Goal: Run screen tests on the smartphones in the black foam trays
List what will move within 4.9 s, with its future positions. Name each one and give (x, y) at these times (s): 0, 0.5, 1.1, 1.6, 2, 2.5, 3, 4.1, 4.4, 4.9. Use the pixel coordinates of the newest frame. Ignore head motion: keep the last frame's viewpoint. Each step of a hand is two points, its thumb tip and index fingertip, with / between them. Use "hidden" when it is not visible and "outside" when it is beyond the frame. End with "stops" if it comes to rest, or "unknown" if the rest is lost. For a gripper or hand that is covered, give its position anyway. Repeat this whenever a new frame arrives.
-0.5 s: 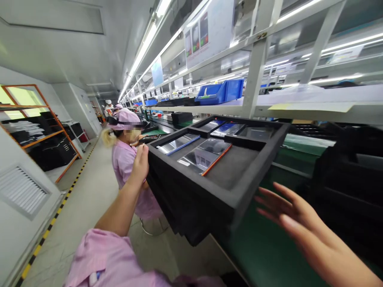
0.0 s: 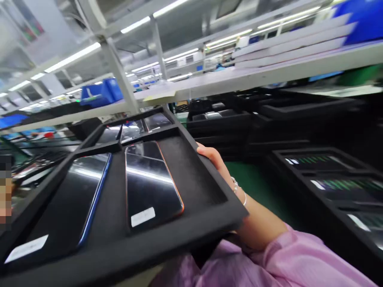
wide black foam tray with five phones: (156, 179) (233, 201) (227, 197) (227, 192) stops
orange-edged smartphone: (159, 192) (250, 221) (239, 217) stops
blue-edged smartphone: (121, 191) (189, 206) (205, 210) stops

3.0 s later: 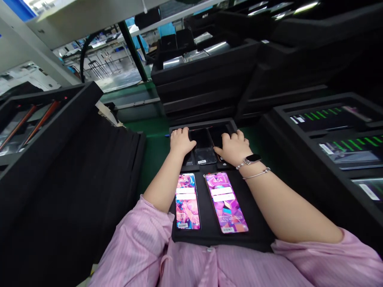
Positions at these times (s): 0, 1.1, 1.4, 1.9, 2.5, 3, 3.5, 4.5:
left hand: (192, 141)/(188, 130) (186, 184)/(190, 179) (185, 212)/(182, 197) (186, 148)/(177, 141) (181, 202)/(169, 179) (186, 217)/(177, 192) (192, 222)/(181, 194) (183, 154)/(176, 142)
right hand: (215, 147)/(224, 138) (236, 203)/(226, 185) (236, 221)/(228, 202) (205, 149)/(210, 139) (250, 201)/(256, 174) (240, 217)/(237, 196) (235, 220)/(238, 190) (227, 143)/(220, 138)

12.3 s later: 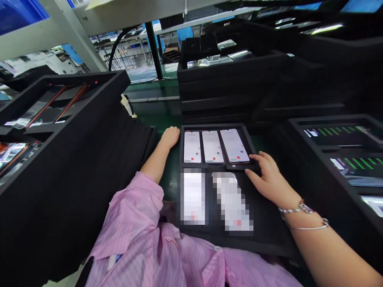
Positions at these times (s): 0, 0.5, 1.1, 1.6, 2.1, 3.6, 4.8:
blue pen: hidden (170, 125) (234, 245) (227, 240) (297, 254) (240, 156) (255, 235)
blue pen cap: hidden hidden (177, 217) (180, 206) (179, 203) (175, 207) (198, 218)
left hand: (180, 133)/(179, 133) (163, 148)/(169, 142) (176, 223)/(180, 223) (186, 210)/(182, 210) (185, 208)/(182, 208) (181, 206)/(177, 210) (204, 224)/(205, 218)
right hand: (246, 168)/(246, 157) (249, 189)/(248, 172) (216, 238)/(223, 241) (210, 228)/(217, 233) (261, 234)/(273, 244) (222, 156)/(229, 156) (225, 228)/(237, 235)

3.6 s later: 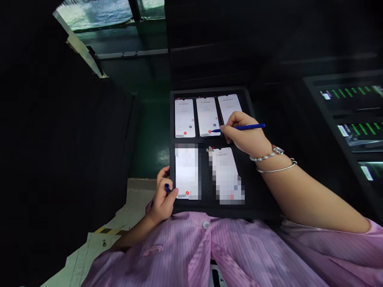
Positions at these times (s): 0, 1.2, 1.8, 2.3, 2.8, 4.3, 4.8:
blue pen: (241, 128) (272, 235) (262, 223) (255, 203) (154, 126) hidden hidden
blue pen cap: (168, 188) (196, 204) hidden hidden hidden hidden hidden
left hand: (174, 187)/(169, 191) (204, 211)/(204, 203) (218, 227)/(217, 214) unknown
right hand: (219, 129)/(227, 128) (229, 217)/(243, 221) (223, 207)/(223, 213) (228, 202)/(203, 188) (242, 140)/(242, 135) (223, 139)/(225, 135) (228, 132)/(229, 136)

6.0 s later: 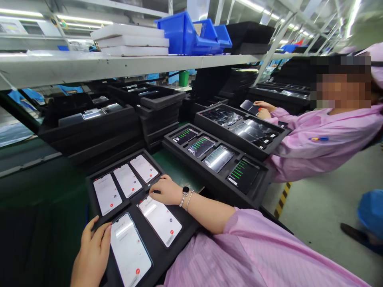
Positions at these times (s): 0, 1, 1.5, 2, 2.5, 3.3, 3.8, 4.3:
orange-edged smartphone: (160, 220) (160, 220) (160, 220) (160, 231) (161, 227) (160, 228) (162, 216) (165, 204)
blue-edged smartphone: (130, 250) (130, 250) (130, 250) (129, 261) (118, 268) (127, 259) (127, 261) (129, 262)
left hand: (107, 226)/(110, 226) (103, 226)/(109, 226) (112, 230)/(115, 228) (118, 236)/(121, 234) (116, 255)/(115, 235) (136, 256)/(119, 227) (129, 246)/(120, 230) (132, 245)/(118, 230)
right hand: (151, 195)/(152, 198) (151, 193)/(152, 196) (155, 199)/(154, 201) (159, 205)/(160, 205) (164, 199)/(160, 191) (166, 206)/(162, 195) unknown

